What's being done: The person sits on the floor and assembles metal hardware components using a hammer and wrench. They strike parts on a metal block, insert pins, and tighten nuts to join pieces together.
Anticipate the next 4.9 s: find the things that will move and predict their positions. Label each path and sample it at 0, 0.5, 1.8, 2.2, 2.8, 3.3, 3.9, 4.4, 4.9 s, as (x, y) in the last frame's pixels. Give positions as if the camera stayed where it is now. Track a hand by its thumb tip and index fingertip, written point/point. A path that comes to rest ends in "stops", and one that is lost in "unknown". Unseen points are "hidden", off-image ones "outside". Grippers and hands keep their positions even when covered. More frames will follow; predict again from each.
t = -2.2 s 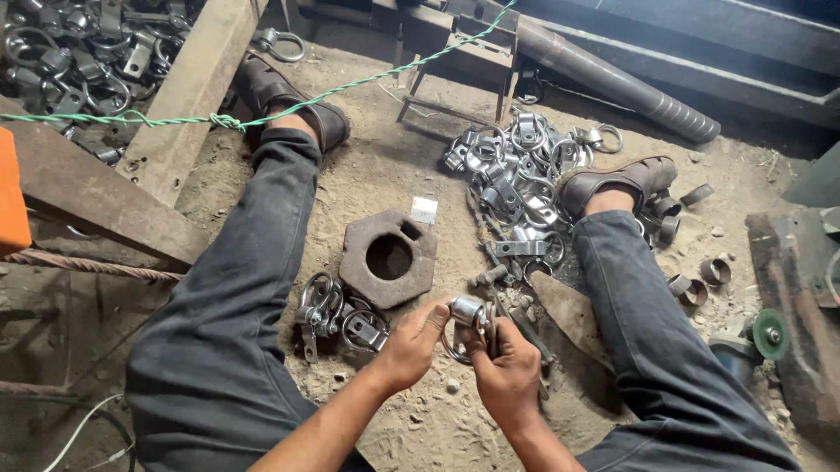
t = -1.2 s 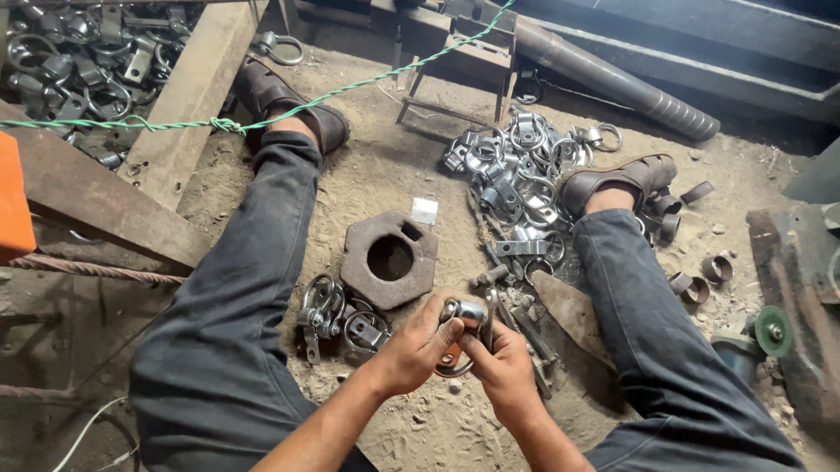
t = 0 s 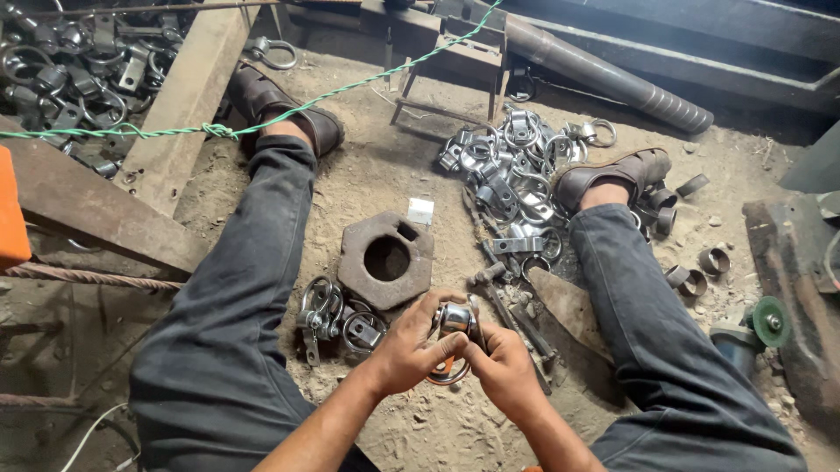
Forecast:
chrome ring shackle with bracket and bolt: (451, 337) (446, 339) (440, 344) (439, 335) (440, 347) (441, 346) (440, 334) (443, 352) (439, 357)
left hand: (466, 338)/(461, 299) (464, 331)/(455, 314) (444, 316)/(454, 310) (447, 320)/(441, 300) (446, 317)/(459, 320) (446, 315)/(455, 314) (451, 328)/(441, 305) (449, 318)/(462, 322) (448, 312)/(470, 323)
right hand: (459, 341)/(451, 345) (459, 348)/(454, 350) (475, 333)/(477, 342) (470, 334)/(463, 356) (479, 336)/(490, 336) (477, 335)/(476, 342) (471, 340)/(458, 361) (479, 340)/(482, 326) (481, 347)/(479, 332)

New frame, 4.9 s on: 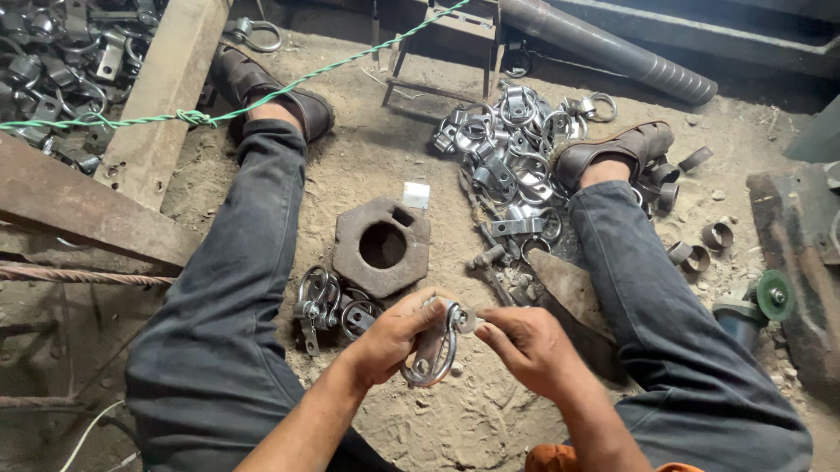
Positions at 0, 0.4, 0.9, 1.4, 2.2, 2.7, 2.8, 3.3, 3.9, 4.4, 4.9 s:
chrome ring shackle with bracket and bolt: (436, 342) (433, 333) (432, 327) (436, 321) (450, 311) (447, 314) (448, 315) (448, 315) (448, 315) (451, 313) (445, 321)
open-ended steel wrench: (480, 324) (473, 321) (466, 318) (463, 321) (489, 306) (487, 301) (491, 303) (488, 305) (485, 307) (490, 303) (484, 311)
left hand: (444, 296)/(467, 308) (435, 292)/(452, 303) (434, 298)/(441, 293) (444, 300)/(441, 284) (448, 316)/(453, 272) (440, 319)/(446, 280) (462, 329)/(452, 283) (464, 322)/(453, 277) (433, 285)/(452, 281) (438, 285)/(452, 278) (418, 281)/(446, 287)
right hand: (478, 331)/(476, 316) (469, 325)/(472, 326) (465, 318)/(474, 342) (462, 323)/(461, 345) (472, 308)/(467, 325) (469, 311)/(466, 329) (473, 312)/(466, 327) (471, 313)/(466, 327) (467, 312)/(463, 323) (473, 310)/(466, 321) (468, 311)/(461, 315)

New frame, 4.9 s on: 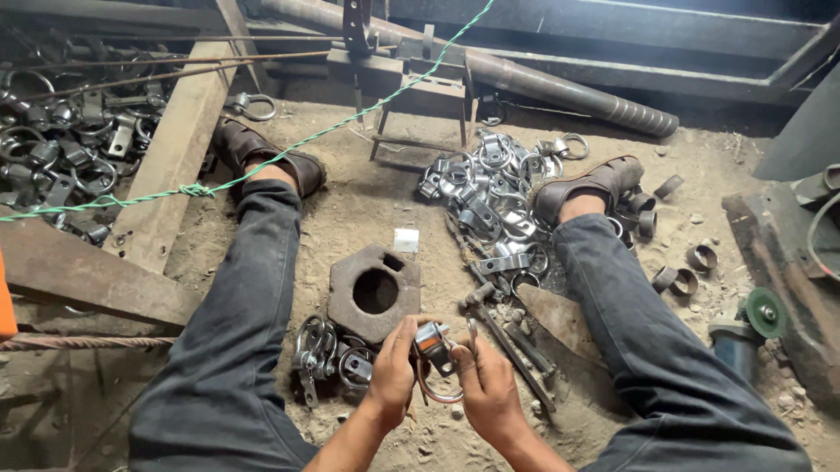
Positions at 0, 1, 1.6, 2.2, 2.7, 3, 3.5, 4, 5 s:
chrome ring shackle with bracket and bolt: (437, 358) (457, 337) (488, 323) (448, 347) (436, 333) (433, 336) (409, 337) (414, 340) (427, 370)
open-ended steel wrench: (474, 345) (500, 325) (537, 312) (487, 336) (485, 332) (481, 336) (447, 342) (438, 353) (460, 366)
slim steel spanner: (412, 400) (429, 338) (420, 334) (432, 396) (444, 410) stops
left hand: (409, 319)/(437, 324) (454, 338)/(457, 324) (438, 331)/(433, 349) (411, 316)/(462, 355) (440, 339)/(429, 316) (420, 322)/(431, 315) (386, 305)/(401, 342) (388, 311)/(410, 345) (426, 325)/(429, 370)
right hand: (457, 346)/(452, 350) (485, 326)/(470, 340) (517, 314)/(498, 331) (469, 337)/(459, 337) (468, 339)/(456, 355) (463, 341)/(454, 355) (444, 350)/(440, 352) (442, 360)/(439, 344) (458, 377)/(457, 361)

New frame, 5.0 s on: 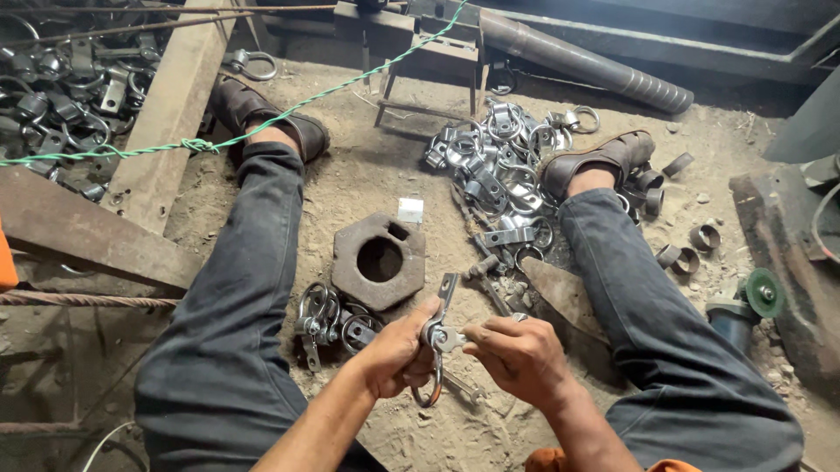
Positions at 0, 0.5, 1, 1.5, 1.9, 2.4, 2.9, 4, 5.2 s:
chrome ring shackle with bracket and bolt: (433, 341) (424, 319) (423, 319) (430, 328) (434, 343) (425, 325) (426, 322) (411, 314) (454, 403)
open-ended steel wrench: (467, 338) (467, 318) (445, 327) (464, 332) (466, 339) (455, 324) (459, 328) (433, 333) (566, 385)
left hand: (432, 297)/(435, 341) (405, 281)/(420, 311) (400, 286)/(419, 301) (420, 286)/(427, 329) (439, 302)/(427, 347) (420, 286)/(428, 326) (416, 286)/(436, 317) (385, 283)/(413, 298) (441, 358)/(451, 406)
right hand: (465, 349)/(464, 332) (463, 327)/(463, 312) (449, 336)/(448, 321) (459, 341)/(460, 325) (462, 350)/(462, 331) (453, 336)/(453, 319) (462, 340)/(462, 329) (438, 341)/(435, 332) (556, 393)/(558, 370)

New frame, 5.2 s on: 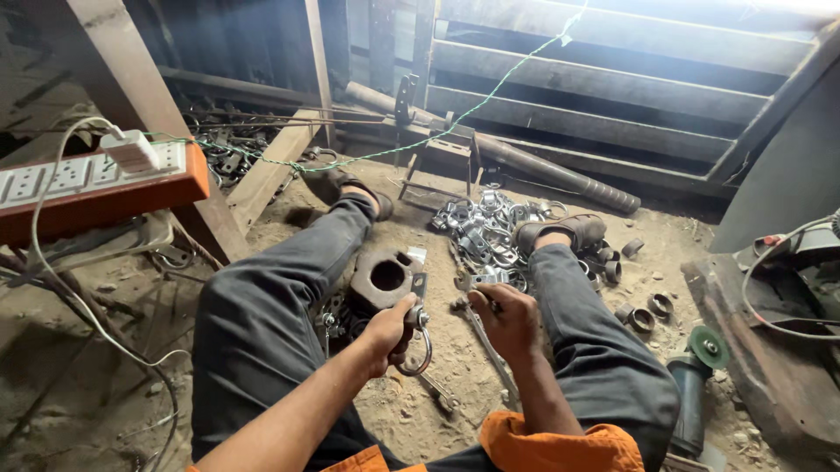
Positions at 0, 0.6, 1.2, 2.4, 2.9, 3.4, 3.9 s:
chrome ring shackle with bracket and bolt: (416, 325) (438, 325) (429, 316) (416, 280) (423, 282) (413, 280) (407, 270)
open-ended steel wrench: (478, 292) (498, 285) (495, 286) hidden (443, 283) (422, 279) (422, 279)
left hand: (411, 296)/(413, 323) (429, 296)/(434, 319) (421, 292)/(434, 311) (410, 267)/(421, 277) (418, 262)/(425, 280) (403, 258)/(411, 282) (399, 252)/(418, 272)
right hand: (470, 294)/(474, 286) (492, 288)/(497, 281) (489, 290)/(495, 283) (440, 374)/(460, 380) (448, 288)/(448, 287) (427, 284)/(426, 281) (424, 286)/(418, 281)

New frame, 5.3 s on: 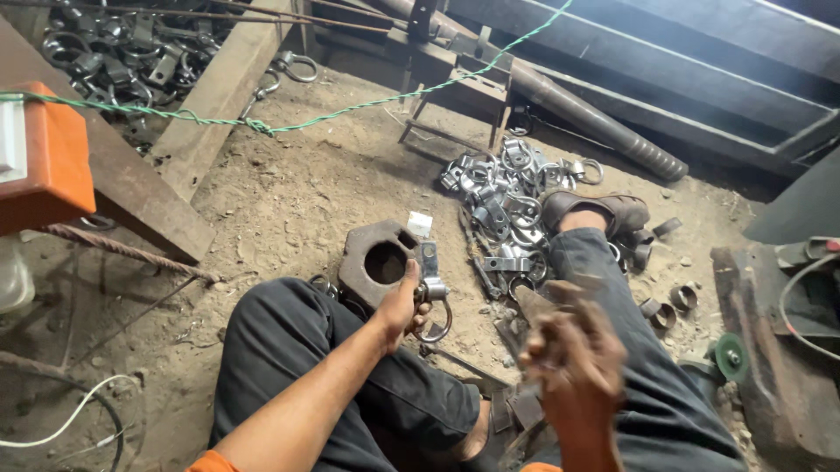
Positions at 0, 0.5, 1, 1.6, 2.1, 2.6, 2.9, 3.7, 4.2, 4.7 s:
chrome ring shackle with bracket and bolt: (432, 294) (445, 301) (448, 305) (431, 312) (437, 311) (433, 298) (433, 300) (421, 291) (432, 307) (442, 312)
open-ended steel wrench: (558, 334) (523, 305) (483, 314) (461, 308) (465, 300) (463, 322) (492, 319) (446, 328) (455, 326) (473, 311)
left hand: (411, 261)/(430, 294) (437, 277)/(443, 298) (452, 298)/(461, 289) (422, 278)/(438, 302) (423, 284)/(441, 302) (392, 263)/(441, 295) (422, 273)/(424, 300) (417, 278)/(430, 299) (417, 276)/(426, 304) (436, 289)/(447, 303)
right hand: (561, 318)/(550, 301) (507, 313)/(495, 316) (470, 322)/(466, 329) (451, 333)/(446, 340) (461, 322)/(457, 330) (478, 337)/(475, 337) (491, 322)/(485, 307) (452, 351)/(445, 345) (463, 340)/(470, 343) (465, 334)/(461, 344)

